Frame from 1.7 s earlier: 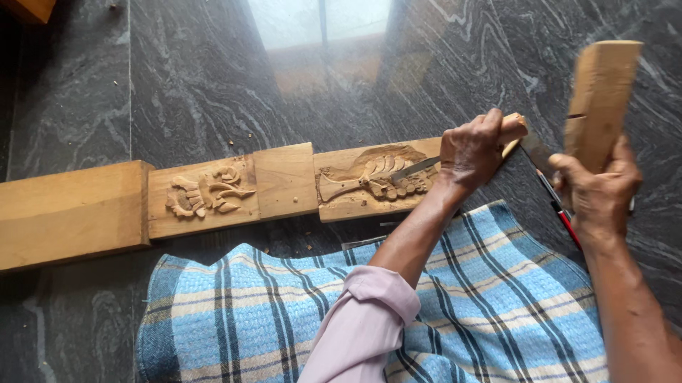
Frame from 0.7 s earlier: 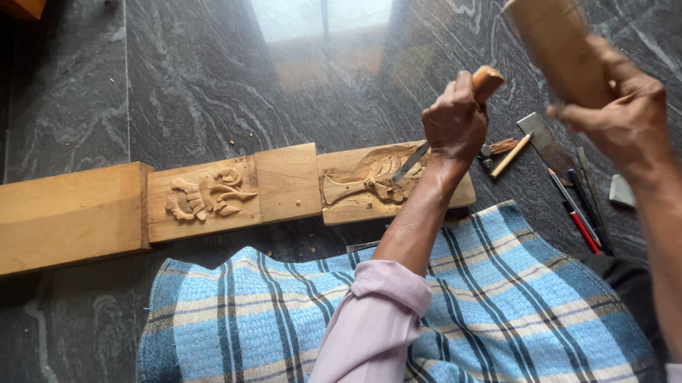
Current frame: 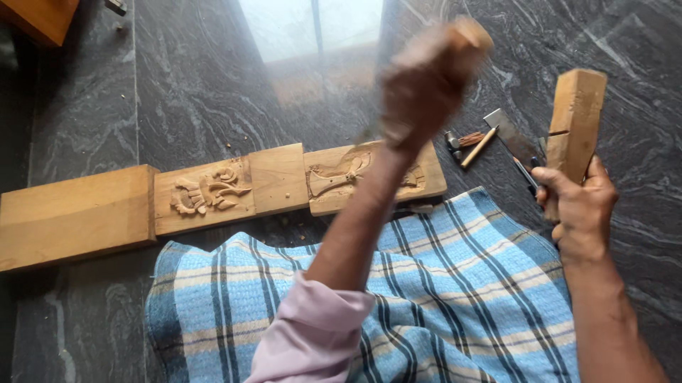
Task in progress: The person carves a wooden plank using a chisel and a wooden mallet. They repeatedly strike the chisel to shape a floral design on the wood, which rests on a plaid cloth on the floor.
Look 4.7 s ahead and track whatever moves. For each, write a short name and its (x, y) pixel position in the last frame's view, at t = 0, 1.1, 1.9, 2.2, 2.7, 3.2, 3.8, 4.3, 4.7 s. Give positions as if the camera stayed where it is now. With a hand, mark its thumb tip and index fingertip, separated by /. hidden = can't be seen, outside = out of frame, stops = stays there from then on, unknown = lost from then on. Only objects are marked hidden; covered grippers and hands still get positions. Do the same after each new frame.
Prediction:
wooden-handled chisel: (426, 87) (452, 165) (451, 166) (452, 167) (450, 165) (450, 161) (452, 157) (452, 149) (446, 143)
wooden block mallet: (572, 138) (565, 166) (594, 163) (630, 161) (557, 172) (542, 170) (594, 147) (590, 116) (565, 98)
left hand: (461, 54)/(454, 44) (495, 155)/(493, 148) (497, 157)/(495, 151) (500, 159)/(495, 153) (493, 161)/(490, 153) (495, 154)/(494, 147) (492, 142)/(491, 137) (490, 131)/(490, 126) (500, 116)/(485, 112)
right hand: (539, 166)/(562, 149) (534, 212)/(586, 163) (543, 195)/(582, 172) (560, 207)/(633, 173) (517, 214)/(571, 181) (515, 212)/(552, 176) (538, 184)/(566, 168) (542, 161)/(575, 128) (531, 142)/(561, 115)

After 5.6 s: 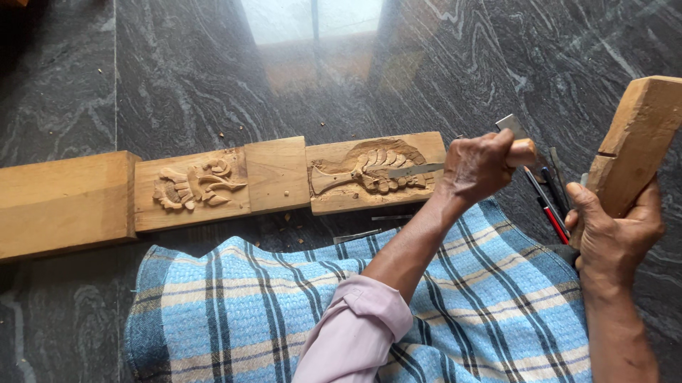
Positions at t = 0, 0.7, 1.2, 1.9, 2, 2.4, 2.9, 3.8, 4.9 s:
wooden-handled chisel: (459, 164) (458, 157) (456, 155) (454, 145) (452, 144) (451, 138) (435, 119) (468, 144) (455, 160)
wooden block mallet: (630, 154) (565, 146) (557, 137) (571, 94) (555, 97) (557, 78) (531, 43) (596, 110) (615, 152)
left hand: (511, 151)/(505, 150) (503, 143)/(501, 138) (505, 136)/(501, 128) (513, 117)/(496, 117) (507, 113)/(493, 116) (497, 98)/(488, 106) (459, 76)/(458, 72) (532, 105)/(514, 102) (511, 139)/(500, 137)
right hand: (573, 186)/(611, 171) (536, 188)/(573, 150) (543, 174)/(577, 140) (537, 144)/(571, 107) (539, 145)/(569, 108) (537, 137)/(561, 96) (528, 100)/(547, 44) (547, 161)/(581, 151) (553, 188)/(583, 179)

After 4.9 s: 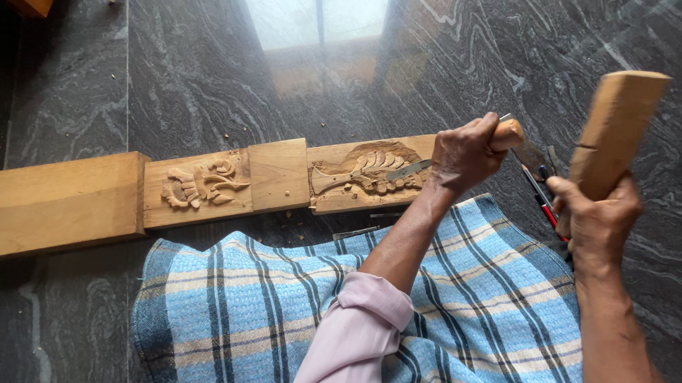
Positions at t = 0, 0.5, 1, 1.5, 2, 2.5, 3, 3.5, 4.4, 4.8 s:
wooden-handled chisel: (453, 155) (452, 154) (452, 151) (450, 150) (444, 138) (441, 129) (431, 122) (489, 178) (462, 169) (459, 168)
wooden block mallet: (610, 144) (580, 132) (584, 123) (579, 122) (570, 69) (560, 68) (535, 41) (630, 155) (643, 154) (601, 146)
left hand: (508, 133)/(496, 131) (498, 136)/(493, 131) (498, 134)/(492, 130) (498, 131)/(489, 125) (484, 100)/(476, 99) (482, 91)/(473, 95) (453, 78)/(451, 78) (558, 173)/(546, 160) (518, 157)/(510, 149) (509, 155)/(504, 149)
right hand: (549, 181)/(580, 171) (530, 176)/(559, 154) (528, 174)/(560, 152) (526, 173)/(560, 136) (527, 125)/(562, 84) (523, 126)/(558, 81) (512, 97)/(539, 35) (570, 191)/(605, 176) (578, 190)/(629, 170) (544, 191)/(589, 157)

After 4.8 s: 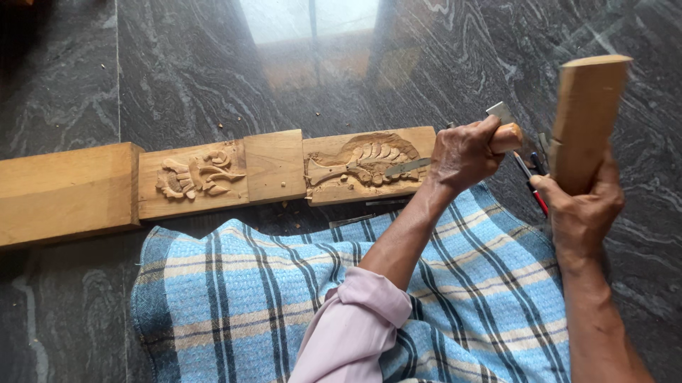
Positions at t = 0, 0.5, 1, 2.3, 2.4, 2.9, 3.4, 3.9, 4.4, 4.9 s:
wooden-handled chisel: (451, 156) (447, 154) (452, 151) (450, 150) (448, 153) (440, 148) (453, 164) (450, 167) (464, 193) (460, 185)
wooden block mallet: (584, 131) (573, 132) (613, 130) (561, 131) (549, 133) (562, 133) (597, 137) (570, 144) (637, 198) (631, 188)
left hand: (499, 142)/(493, 137) (494, 136)/(490, 129) (499, 135)/(495, 129) (496, 133)/(492, 129) (493, 132)/(490, 128) (503, 119)/(488, 124) (504, 153)/(497, 143) (502, 155)/(499, 149) (530, 210)/(521, 184) (515, 188)/(513, 172)
right hand: (531, 176)/(573, 141) (534, 179)/(572, 144) (552, 176)/(597, 146) (527, 184)/(569, 143) (523, 177)/(559, 143) (529, 182)/(571, 144) (542, 180)/(584, 150) (533, 192)/(582, 153) (575, 213)/(602, 206) (569, 212)/(592, 205)

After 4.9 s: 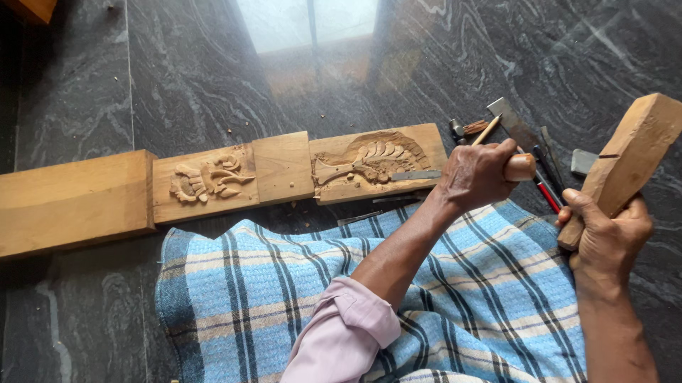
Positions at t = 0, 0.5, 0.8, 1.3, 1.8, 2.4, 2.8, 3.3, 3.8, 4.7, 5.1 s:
wooden-handled chisel: (461, 172) (455, 168) (454, 168) (455, 167) (454, 167) (474, 170) (458, 167) (457, 166) (452, 160) (452, 164) (448, 166)
wooden block mallet: (627, 165) (624, 164) (625, 164) (604, 177) (558, 175) (594, 172) (590, 173) (589, 173) (607, 166) (611, 167) (547, 170)
left hand: (515, 173)/(512, 157) (512, 166)/(503, 155) (511, 166)/(500, 157) (504, 164)/(501, 154) (499, 167)/(498, 154) (525, 174)/(525, 160) (510, 162)/(507, 152) (509, 161)/(506, 152) (499, 145)/(498, 137) (496, 160)/(495, 150) (494, 161)/(494, 150)
right hand: (568, 193)/(590, 185) (569, 194)/(594, 183) (570, 194)/(593, 183) (551, 205)/(588, 186) (522, 216)/(570, 176) (535, 204)/(585, 174) (537, 205)/(582, 173) (536, 206)/(585, 170) (547, 207)/(607, 172) (546, 208)/(601, 173) (547, 205)/(596, 171)

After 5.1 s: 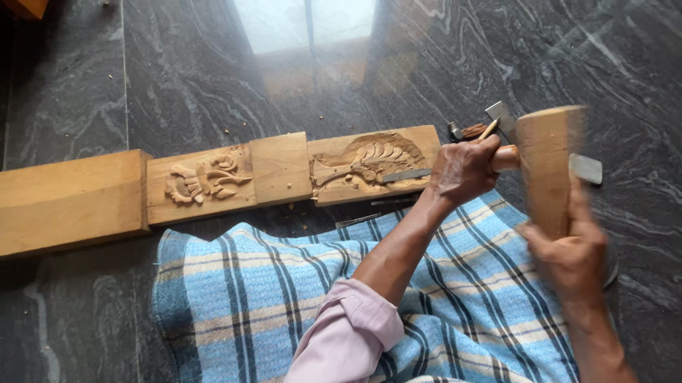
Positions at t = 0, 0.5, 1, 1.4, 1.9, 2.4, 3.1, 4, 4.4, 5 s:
wooden-handled chisel: (449, 169) (448, 167) (449, 167) (466, 165) (454, 167) stops
wooden block mallet: (549, 176) (614, 170) (617, 172) (620, 175) (601, 171) (595, 169) (584, 170) (584, 169) (599, 171) (586, 171)
left hand: (494, 164)/(495, 154) (490, 160)/(489, 150) (496, 160)/(497, 150) (516, 155)/(516, 147) (501, 160)/(499, 153) (497, 158)/(497, 149) (502, 161)/(503, 150) (499, 159)/(500, 152) (505, 163)/(505, 152) (500, 162)/(502, 152)
right hand: (549, 211)/(598, 177) (542, 208)/(583, 180) (553, 206)/(619, 169) (556, 209)/(612, 178) (546, 207)/(600, 173) (540, 208)/(587, 178) (530, 216)/(598, 171) (532, 213)/(584, 173) (539, 215)/(601, 174) (534, 215)/(597, 172)

